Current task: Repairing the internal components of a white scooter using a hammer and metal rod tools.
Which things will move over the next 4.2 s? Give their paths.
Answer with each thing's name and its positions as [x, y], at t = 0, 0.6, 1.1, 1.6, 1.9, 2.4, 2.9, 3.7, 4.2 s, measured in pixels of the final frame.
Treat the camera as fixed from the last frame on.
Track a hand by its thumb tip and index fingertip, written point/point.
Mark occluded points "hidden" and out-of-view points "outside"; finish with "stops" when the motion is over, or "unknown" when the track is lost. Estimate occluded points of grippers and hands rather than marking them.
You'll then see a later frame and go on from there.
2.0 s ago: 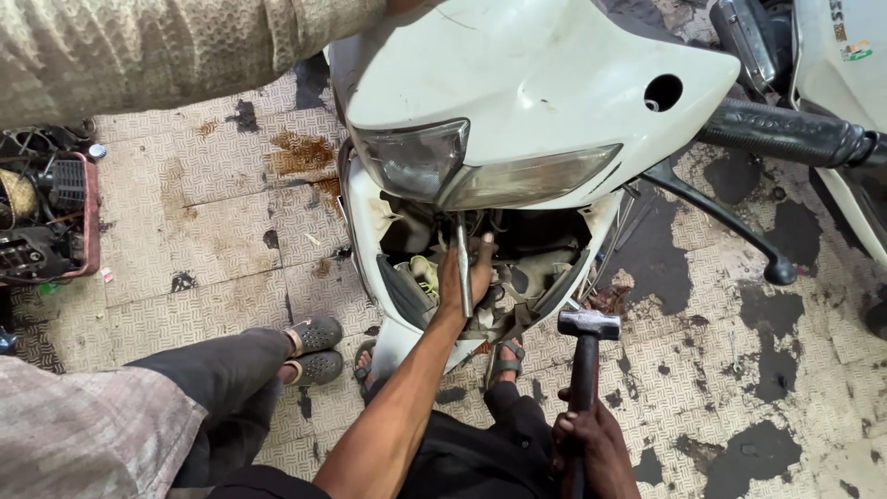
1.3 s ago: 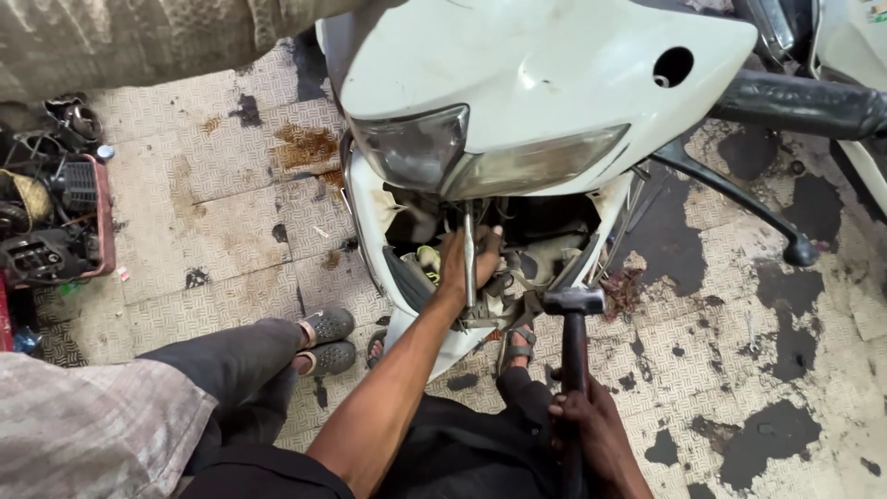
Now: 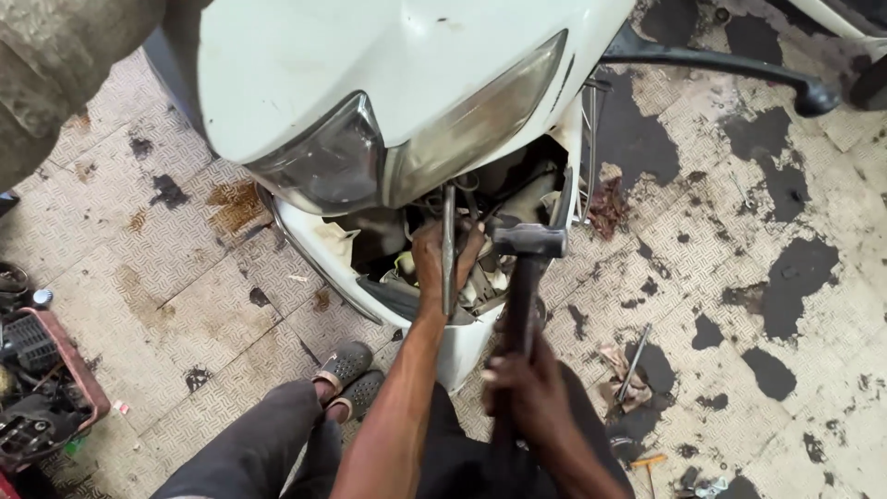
steel hammer with dark handle: [521, 308] [502, 345] [502, 342] [520, 347] [516, 349] [522, 351] [521, 324] [645, 281] [525, 350]
metal rod tool: [449, 249] [438, 254] [438, 245] [436, 258] [440, 257] [438, 247] [439, 248] [436, 243] [424, 255]
left hand: [482, 229]/[466, 233] [464, 206]/[451, 209] [463, 202]/[457, 211] [463, 212]/[464, 229] [467, 213]/[466, 231] [467, 207]/[462, 224] [472, 215]/[452, 225] [470, 210]/[453, 225] [454, 210]/[443, 222]
right hand: [493, 369]/[498, 330] [470, 408]/[478, 367] [474, 392]/[479, 359] [493, 396]/[501, 358] [491, 397]/[496, 359] [495, 395]/[502, 359] [489, 377]/[498, 335] [547, 335]/[558, 311] [512, 408]/[514, 366]

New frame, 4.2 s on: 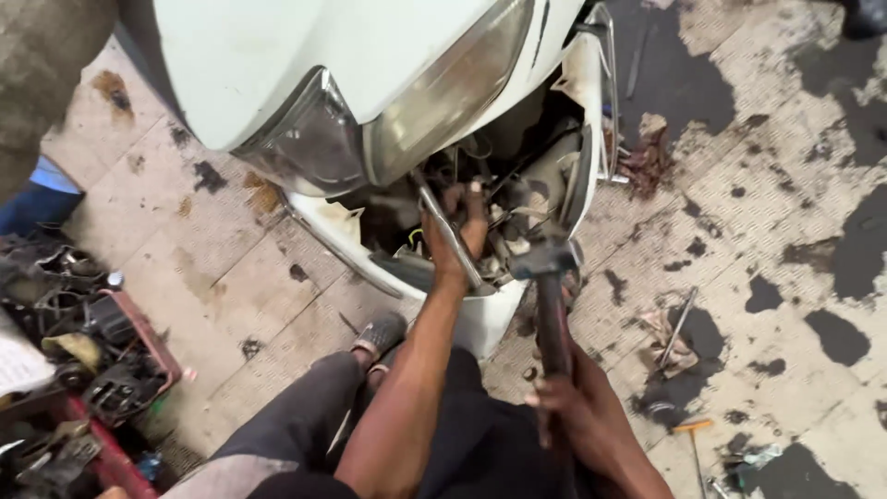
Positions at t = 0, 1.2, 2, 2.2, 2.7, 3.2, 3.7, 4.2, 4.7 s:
steel hammer with dark handle: [552, 326] [569, 354] [572, 352] [568, 350] [535, 288] [501, 287] [455, 303] [623, 354] [680, 301]
metal rod tool: [448, 230] [451, 222] [449, 222] [449, 221] [447, 230] [446, 228] [401, 237] [449, 231] [456, 228]
left hand: [476, 182]/[466, 195] [479, 178]/[471, 189] [477, 179]/[474, 198] [482, 179]/[473, 196] [480, 190]/[474, 203] [486, 196]/[471, 205] [487, 186]/[484, 200] [476, 188]/[474, 202] [469, 188]/[468, 198]
right hand: [537, 385]/[541, 342] [553, 403]/[557, 378] [553, 395]/[562, 367] [554, 394]/[563, 366] [511, 344]/[518, 302] [487, 347]/[493, 307] [439, 376]/[451, 340] [603, 412]/[619, 381] [681, 360]/[667, 337]

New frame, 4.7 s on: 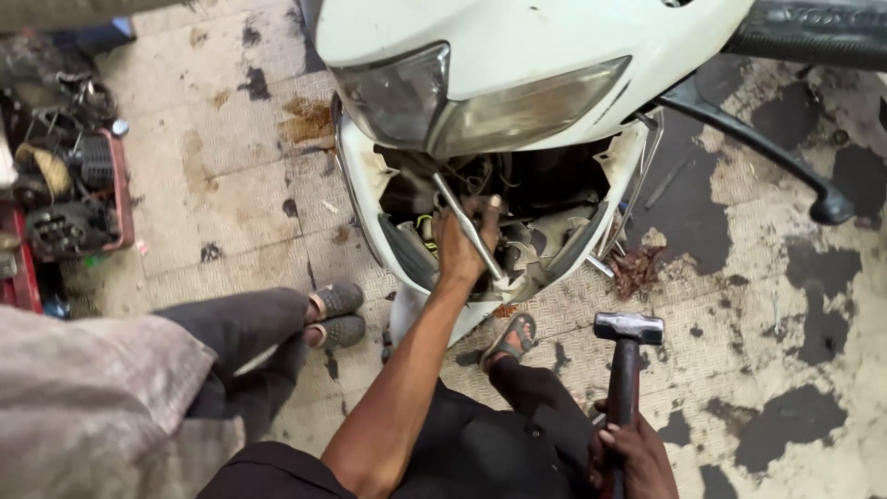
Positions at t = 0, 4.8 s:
steel hammer with dark handle: [624, 381] [593, 369]
metal rod tool: [468, 229] [482, 216]
left hand: [496, 200]/[490, 209] [468, 213]/[461, 185]
right hand: [603, 431]/[600, 409] [591, 386]/[596, 394]

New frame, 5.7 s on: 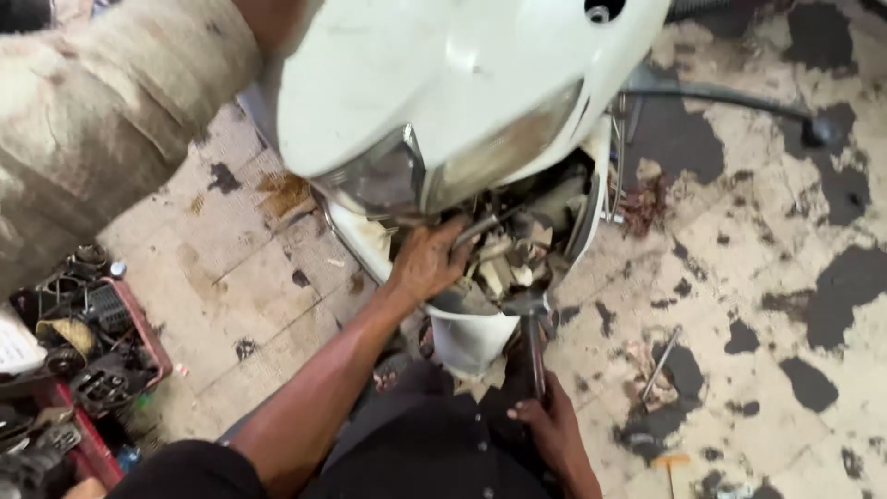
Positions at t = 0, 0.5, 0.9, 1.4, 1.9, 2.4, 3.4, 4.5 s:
steel hammer with dark handle: [535, 353] [550, 352] [556, 314] [545, 290] [536, 368] [527, 366] [530, 366] [508, 266]
metal rod tool: [474, 230] [468, 223] [457, 226] [446, 238] [462, 220] [473, 231] stops
left hand: [460, 242]/[466, 231] [462, 233]/[467, 221] [456, 238]/[452, 229] [442, 256]/[427, 223] [452, 229]/[450, 222] [460, 241]/[463, 219] stops
right hand: [523, 409]/[530, 374] [532, 396]/[543, 369] [530, 355]/[545, 332] [512, 342]/[538, 310] [515, 411]/[521, 402] [508, 406]/[516, 391] [513, 407]/[520, 385] [496, 315]/[503, 294]

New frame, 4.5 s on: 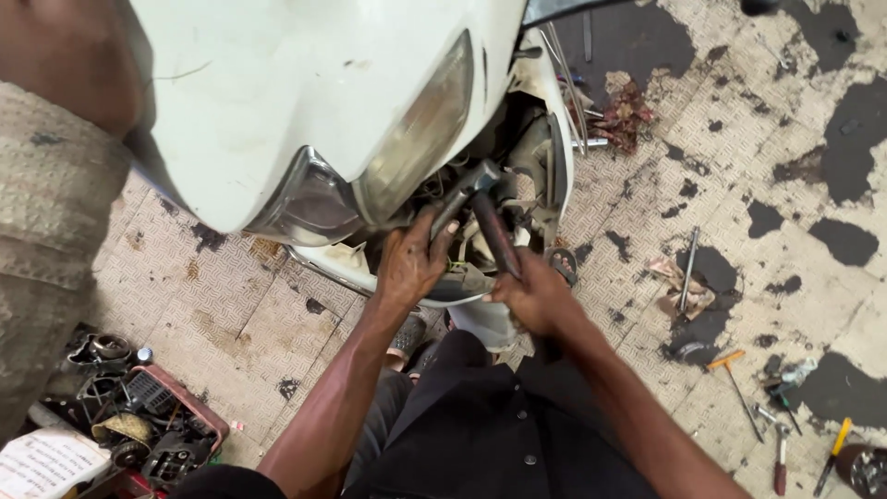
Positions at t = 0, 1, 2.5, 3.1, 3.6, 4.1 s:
steel hammer with dark handle: [499, 238] [603, 319] [535, 274] [570, 323] [556, 322] [509, 259]
metal rod tool: [448, 212] [466, 197] [435, 208] [444, 208] [447, 212] [451, 214]
right hand: [501, 291]/[503, 267] [599, 370]/[598, 360] [531, 326]/[534, 311] [575, 364]/[568, 353] [562, 362]/[558, 345] [503, 299]/[509, 283]

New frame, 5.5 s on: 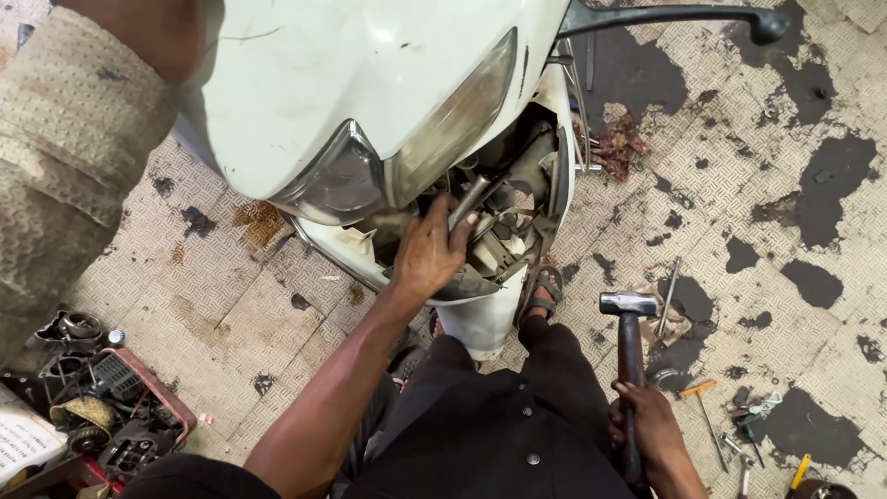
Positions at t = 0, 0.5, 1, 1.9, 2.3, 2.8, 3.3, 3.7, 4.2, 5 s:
steel hammer with dark handle: [631, 360] [616, 358] [608, 354] [602, 354] [599, 351] [576, 335] [587, 340] [587, 337] [590, 330] [578, 333]
metal rod tool: [467, 202] [457, 209] [465, 210] [458, 211] [452, 213] [453, 207] [473, 212] [464, 213] [452, 231] [460, 209]
left hand: [461, 222]/[454, 207] [456, 229]/[439, 206] [464, 228]/[451, 205] [467, 225]/[450, 209] [454, 231]/[442, 205] [454, 225]/[451, 209] [476, 228]/[466, 215] [473, 224]/[459, 207] [464, 242]/[459, 221] [470, 223]/[465, 209]
right hand: [619, 385]/[616, 389] [605, 382]/[608, 387] [603, 379]/[601, 381] [596, 376]/[596, 379] [592, 375]/[594, 378] [585, 368]/[577, 359] [581, 365]/[581, 370] [580, 364]/[581, 366] [582, 358]/[581, 361] [577, 359]/[573, 354]

